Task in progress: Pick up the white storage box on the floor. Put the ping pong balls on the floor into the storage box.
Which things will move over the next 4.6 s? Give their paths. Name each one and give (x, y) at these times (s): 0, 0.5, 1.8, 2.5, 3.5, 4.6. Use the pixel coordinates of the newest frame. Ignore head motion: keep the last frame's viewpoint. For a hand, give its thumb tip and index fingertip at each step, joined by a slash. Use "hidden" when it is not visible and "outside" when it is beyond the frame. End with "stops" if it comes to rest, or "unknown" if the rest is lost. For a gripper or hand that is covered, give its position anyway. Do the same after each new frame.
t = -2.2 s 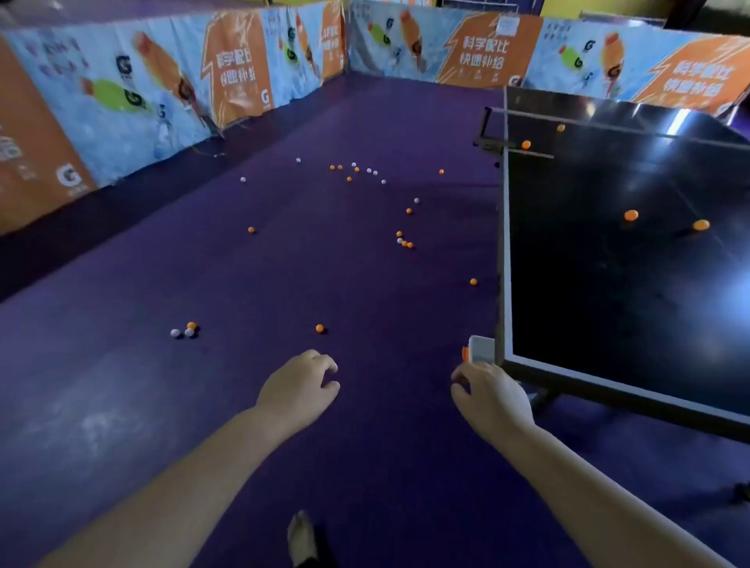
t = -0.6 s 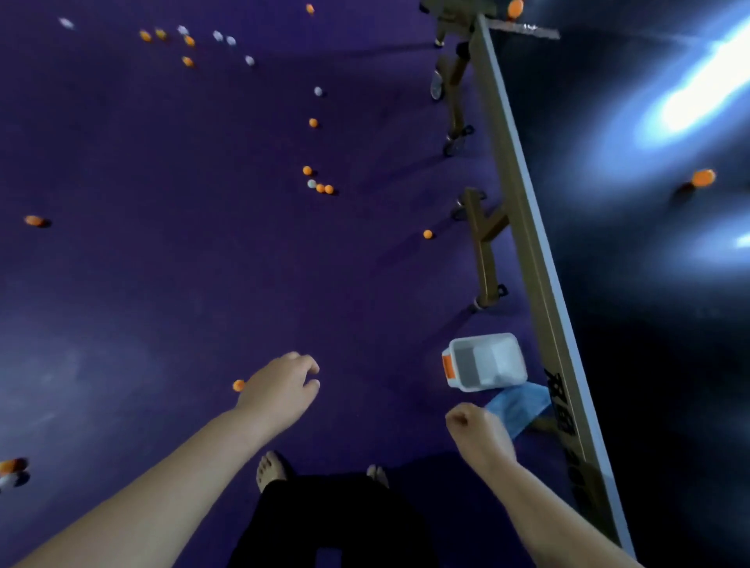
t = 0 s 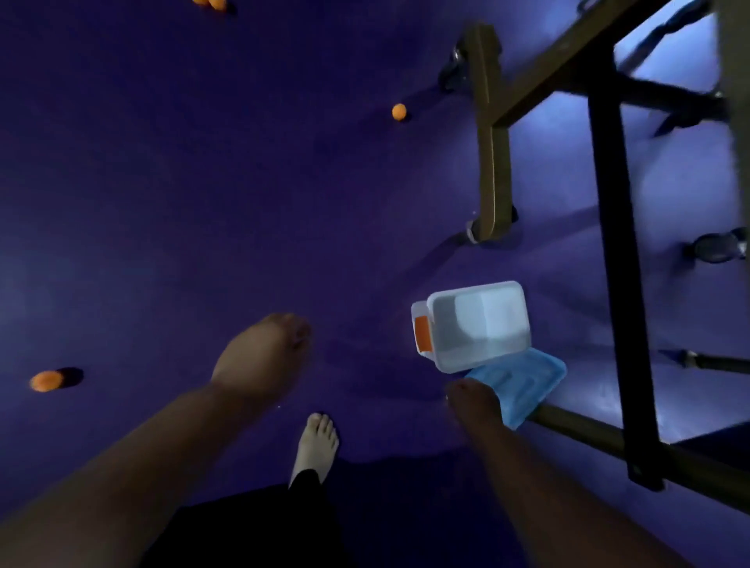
white storage box with orange latches: (473, 327) (467, 327) outside outside hidden hidden
orange ping pong ball: (47, 381) (47, 381) (47, 381) (47, 381) outside outside
left hand: (309, 334)/(308, 334) (350, 337)/(350, 337) outside outside outside outside
right hand: (451, 388)/(447, 395) (443, 359)/(447, 365) (76, 423)/(69, 413) outside outside outside

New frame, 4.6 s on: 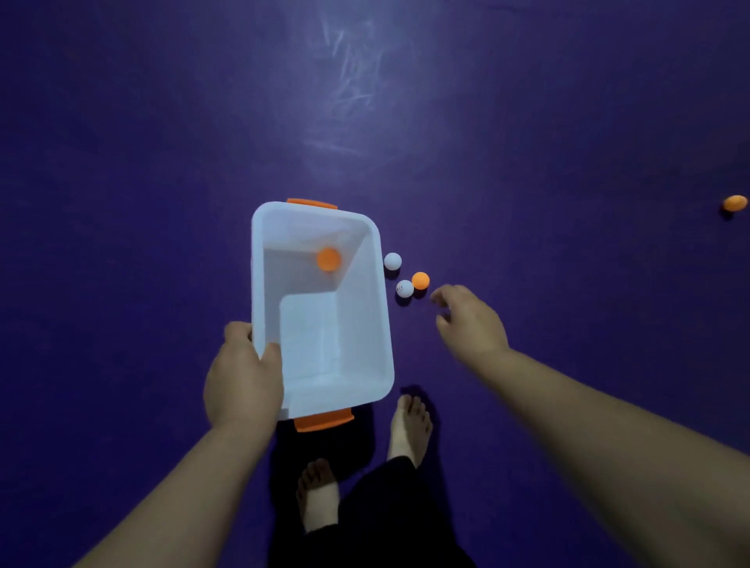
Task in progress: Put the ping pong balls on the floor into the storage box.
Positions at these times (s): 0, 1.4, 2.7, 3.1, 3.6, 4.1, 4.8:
white storage box with orange latches: (321, 312) (308, 290) (313, 291) hidden hidden hidden hidden
orange ping pong ball: (329, 259) (333, 246) (363, 228) (440, 49) outside outside outside
white ping pong ball: (404, 288) (364, 285) hidden hidden hidden hidden hidden
orange ping pong ball: (421, 281) (421, 281) (364, 255) (392, 130) outside outside outside
left hand: (268, 338)/(257, 339) (279, 322)/(265, 321) (230, 326)/(215, 322) unknown
right hand: (442, 313)/(435, 298) (348, 289)/(359, 277) (366, 295)/(366, 251) unknown

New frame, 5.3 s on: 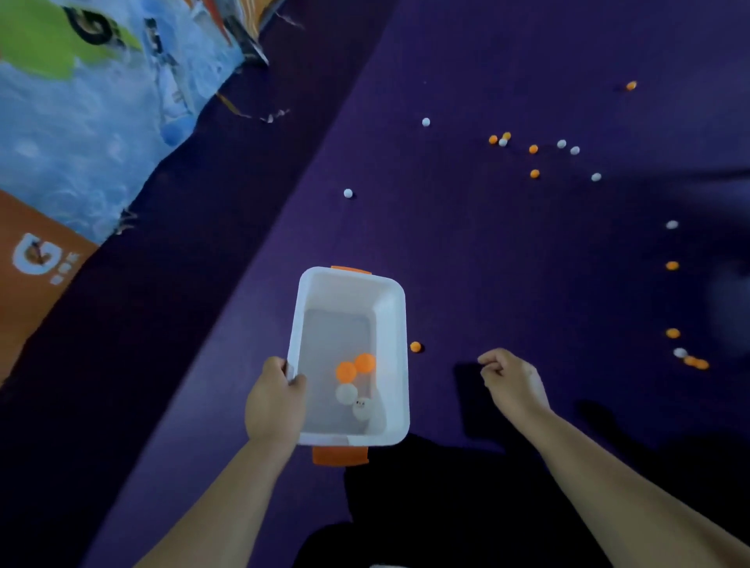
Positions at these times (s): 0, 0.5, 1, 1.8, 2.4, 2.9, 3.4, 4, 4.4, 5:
white storage box with orange latches: (349, 358) (338, 291) (346, 291) (332, 244) (292, 183) (289, 168) (292, 169) (281, 144) (253, 64) outside
orange ping pong ball: (364, 363) (342, 263) (347, 271) (329, 224) (288, 163) (284, 154) (289, 154) (277, 131) (248, 47) outside
orange ping pong ball: (346, 371) (330, 274) (340, 272) (322, 229) (281, 170) (277, 159) (283, 159) (271, 136) (244, 59) outside
orange ping pong ball: (415, 347) (415, 347) (415, 347) (369, 244) (286, 176) (284, 165) (291, 165) (279, 144) (251, 63) outside
white ping pong ball: (348, 193) (348, 193) (348, 193) (348, 193) (348, 193) (348, 193) (343, 192) (317, 152) (255, 78) (308, 4)
left hand: (293, 375)/(287, 377) (299, 297)/(295, 296) (323, 297)/(319, 298) (310, 252)/(306, 253) (268, 190)/(265, 190) (270, 174)/(267, 174) (274, 175)/(271, 175) (261, 148)/(257, 150) (231, 69)/(226, 69) outside
right hand: (491, 367)/(476, 361) (421, 317)/(414, 312) (405, 338)/(413, 333) (361, 236)/(362, 236) (334, 179)/(335, 177) (337, 175)/(343, 172) (336, 187)/(341, 180) (306, 140)/(312, 144) (270, 53)/(272, 59) outside

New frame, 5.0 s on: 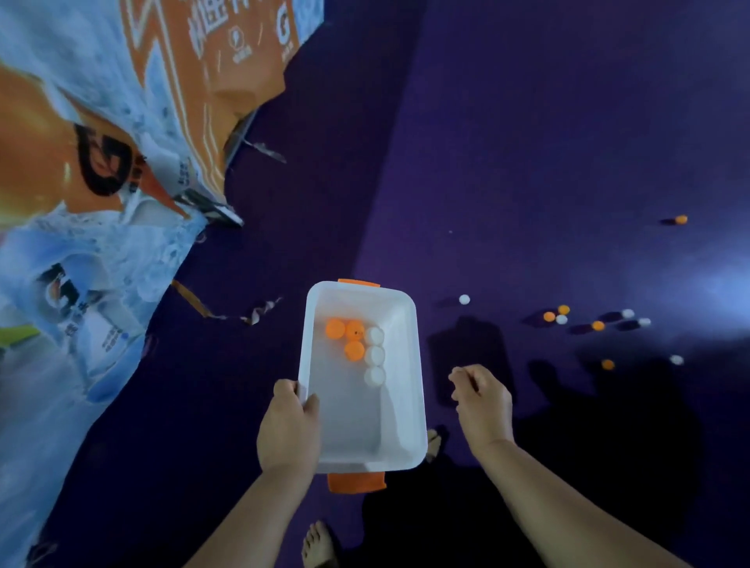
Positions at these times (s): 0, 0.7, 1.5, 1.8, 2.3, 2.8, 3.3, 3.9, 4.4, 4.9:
white storage box with orange latches: (362, 378) (469, 256) (448, 229) (446, 249) (457, 257) (522, 246) (567, 254) (560, 258) stops
orange ping pong ball: (354, 330) (441, 244) (430, 227) (429, 243) (441, 251) (504, 241) (548, 248) (556, 256) stops
orange ping pong ball: (335, 328) (432, 234) (425, 217) (426, 236) (438, 243) (502, 232) (547, 240) (555, 248) (549, 255) (549, 255)
orange ping pong ball: (354, 350) (439, 262) (428, 239) (426, 255) (438, 261) (499, 251) (543, 258) (548, 262) stops
white ping pong ball: (374, 376) (470, 265) (448, 237) (446, 254) (456, 262) (520, 252) (566, 262) (561, 269) hidden hidden
white ping pong ball: (464, 300) (464, 300) (464, 300) (464, 300) (477, 300) (523, 258) (554, 278) (553, 272) hidden hidden
white ping pong ball: (561, 320) (561, 320) (561, 320) (561, 320) (561, 320) (561, 320) (561, 320) (559, 319) (582, 265) hidden
left hand: (310, 393)/(302, 396) (435, 262)/(422, 263) (428, 229)/(420, 229) (430, 252)/(425, 250) (440, 257)/(436, 256) (506, 244)/(496, 244) (546, 250)/(538, 249) (543, 250)/(536, 248) (562, 243)/(563, 234) (560, 251)/(562, 246)
right hand: (457, 370)/(450, 385) (572, 257)/(564, 265) (494, 265)/(489, 266) (481, 290)/(472, 274) (482, 295)/(478, 290) (547, 249)/(548, 242) (597, 294)/(602, 288) (561, 312)/(567, 316) (585, 264)/(589, 259) (560, 294)/(560, 287)

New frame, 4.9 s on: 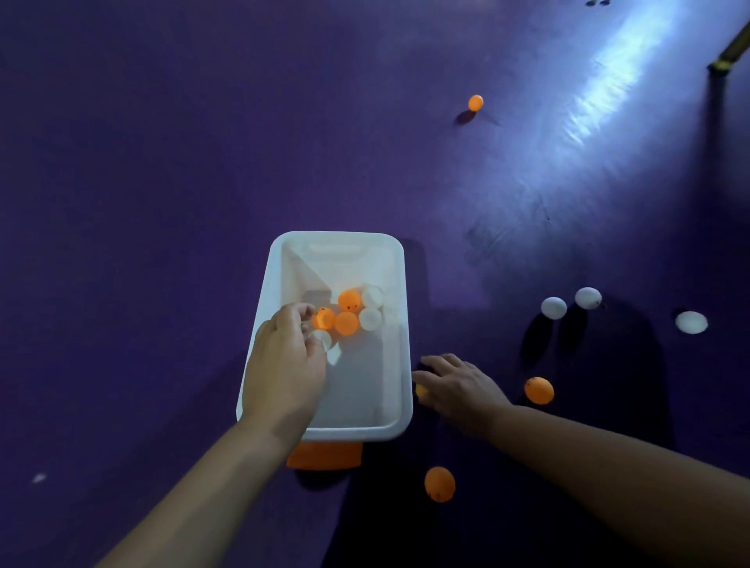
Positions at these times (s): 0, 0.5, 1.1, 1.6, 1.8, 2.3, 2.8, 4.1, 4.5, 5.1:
white storage box with orange latches: (332, 337) (332, 337) (332, 337) (332, 337) (332, 337) (332, 337) (332, 337) (402, 310) (431, 264) (431, 263)
orange ping pong ball: (349, 301) (349, 301) (349, 301) (349, 301) (349, 301) (349, 301) (349, 301) (400, 292) hidden hidden
orange ping pong ball: (323, 319) (323, 319) (323, 319) (323, 319) (323, 319) (323, 319) (323, 319) (388, 307) hidden hidden
orange ping pong ball: (346, 323) (346, 323) (346, 323) (346, 323) (346, 323) (346, 323) (346, 323) (402, 318) hidden hidden
orange ping pong ball: (422, 390) (399, 307) (370, 352) (346, 387) (346, 387) (346, 387) (346, 387) (405, 360) hidden hidden
orange ping pong ball: (539, 390) (539, 396) (540, 402) (450, 308) (371, 332) (357, 397) (357, 397) hidden hidden hidden
orange ping pong ball: (439, 484) (439, 484) (439, 484) (439, 484) (439, 484) (465, 459) (497, 430) hidden hidden hidden
orange ping pong ball: (637, 470) (637, 470) (637, 470) (637, 470) (637, 470) (637, 470) (637, 470) (473, 294) (393, 310) (410, 294)
left hand: (310, 327)/(309, 303) (316, 357)/(319, 330) (369, 365)/(368, 327) (326, 349)/(329, 322) (318, 352)/(324, 322) (471, 486)/(482, 479) (508, 458)/(524, 431) (483, 394)/(462, 351) (505, 327)/(483, 294) (503, 321)/(487, 290)
right hand: (418, 393)/(406, 366) (399, 322)/(396, 277) (548, 420)/(514, 388) (436, 334)/(449, 292) (415, 337)/(416, 279) (634, 415)/(627, 393) (650, 468)/(644, 439) (464, 318)/(473, 268) (553, 303)/(554, 285) (567, 328)/(551, 303)

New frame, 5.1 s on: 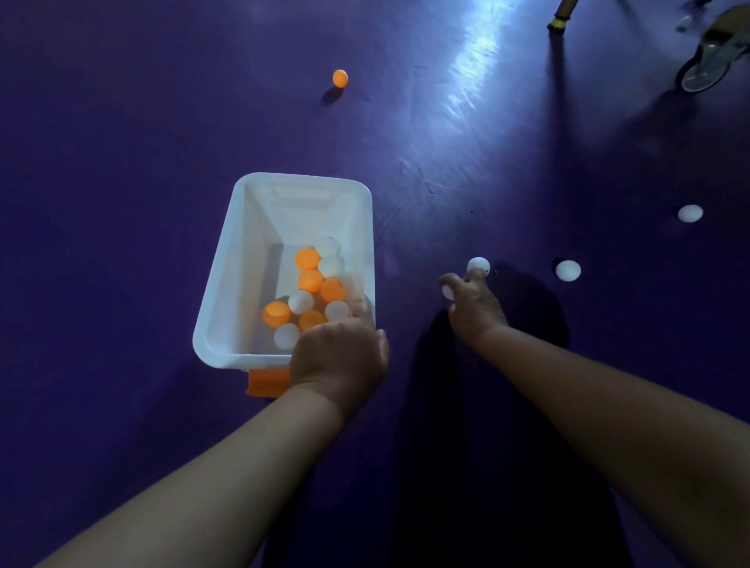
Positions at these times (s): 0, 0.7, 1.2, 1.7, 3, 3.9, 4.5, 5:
white storage box with orange latches: (293, 273) (294, 273) (296, 273) (297, 272) (293, 274) (293, 256) hidden outside
white ping pong ball: (478, 267) (478, 264) (477, 262) (360, 236) hidden hidden hidden hidden
white ping pong ball: (568, 271) (568, 271) (568, 271) (568, 271) (529, 238) hidden hidden hidden
left hand: (386, 322)/(365, 290) (386, 318)/(364, 280) (387, 318)/(366, 280) (387, 320)/(372, 283) (373, 349)/(355, 314) (351, 316)/(332, 303) unknown
right hand: (461, 304)/(443, 282) (456, 257)/(453, 238) (478, 285)/(463, 256) (358, 218)/(348, 222) (524, 240)/(536, 240) (362, 269)/(376, 284) unknown

